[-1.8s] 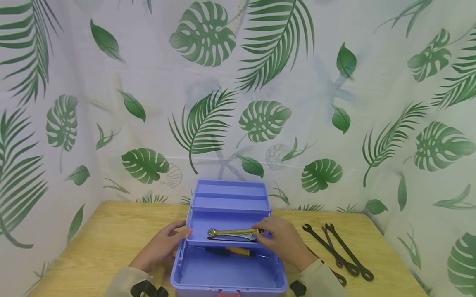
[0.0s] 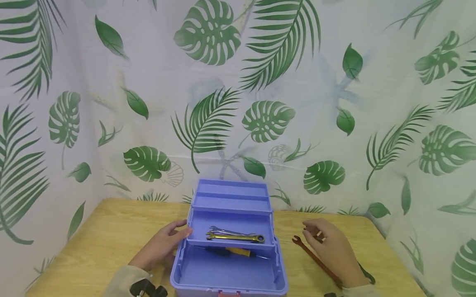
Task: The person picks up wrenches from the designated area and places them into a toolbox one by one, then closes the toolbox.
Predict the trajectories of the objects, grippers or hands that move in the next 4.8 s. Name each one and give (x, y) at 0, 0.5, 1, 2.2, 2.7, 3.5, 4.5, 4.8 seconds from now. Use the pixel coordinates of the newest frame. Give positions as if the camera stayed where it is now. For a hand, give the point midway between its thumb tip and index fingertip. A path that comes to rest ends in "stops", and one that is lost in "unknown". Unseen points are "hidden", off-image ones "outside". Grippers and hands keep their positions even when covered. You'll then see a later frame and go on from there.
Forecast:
black wrench: (318, 236) (318, 236) (318, 236) (329, 251) (330, 250) (330, 249) (322, 238) (323, 237)
right hand: (304, 221) (310, 222) (311, 224) (347, 263) (346, 259) (343, 257) (330, 243) (329, 240)

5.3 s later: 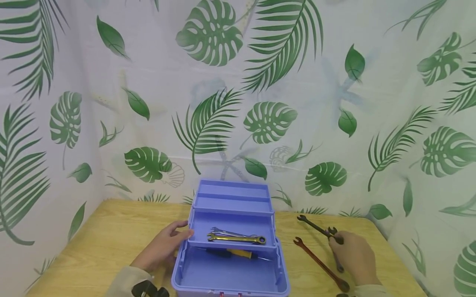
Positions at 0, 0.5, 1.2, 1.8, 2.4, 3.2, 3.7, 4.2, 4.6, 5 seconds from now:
black wrench: (324, 232) (313, 216) (300, 214) (287, 224) (280, 230) (276, 235) (264, 236) (245, 234) (239, 235) (237, 235)
right hand: (330, 233) (324, 221) (317, 221) (305, 227) (298, 231) (296, 232) (284, 232) (268, 228) (262, 230) (261, 229)

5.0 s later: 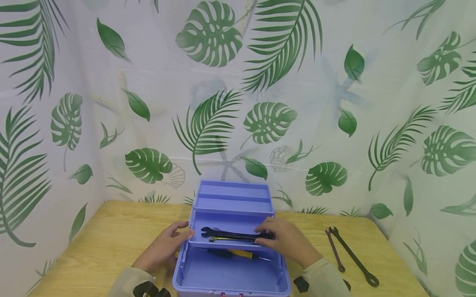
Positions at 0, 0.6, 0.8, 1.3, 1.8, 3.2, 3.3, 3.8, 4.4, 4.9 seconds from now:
black wrench: (237, 235) (226, 232) stops
red wrench: (321, 263) (321, 263) (321, 263) (321, 263) (321, 263) (320, 259) (320, 258) (317, 248) (309, 238) (312, 237)
right hand: (261, 229) (286, 229) (290, 229) (294, 226) (308, 233) (335, 264) (333, 262) (326, 252) (320, 244) (322, 245)

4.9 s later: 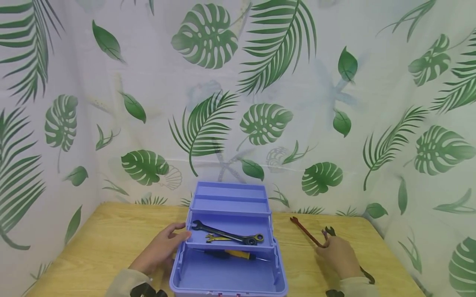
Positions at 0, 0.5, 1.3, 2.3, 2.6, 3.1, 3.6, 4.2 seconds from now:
red wrench: (310, 236) (310, 237) (308, 226) (291, 207) (282, 211) (269, 220) (256, 229) (243, 231)
right hand: (319, 244) (319, 248) (321, 229) (309, 212) (302, 215) (290, 221) (279, 226) (265, 225)

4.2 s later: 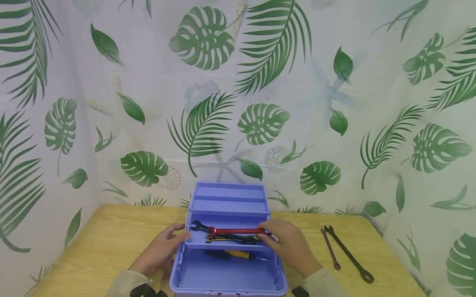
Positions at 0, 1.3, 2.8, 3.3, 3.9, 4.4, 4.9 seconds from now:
red wrench: (242, 231) (231, 236) stops
right hand: (264, 225) (257, 228) (323, 228) (335, 258) (336, 258) (336, 256) (335, 254)

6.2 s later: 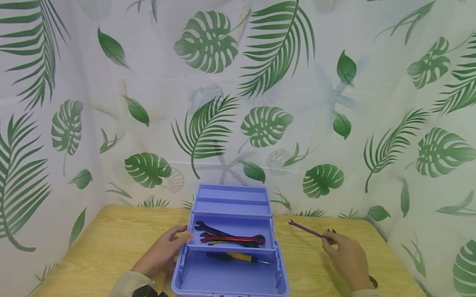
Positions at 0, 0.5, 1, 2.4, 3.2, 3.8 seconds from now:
small purple wrench: (311, 231) (307, 230) (302, 227) (272, 225) (242, 230) (236, 235)
right hand: (322, 230) (320, 230) (317, 227) (289, 223) (261, 224) (259, 225)

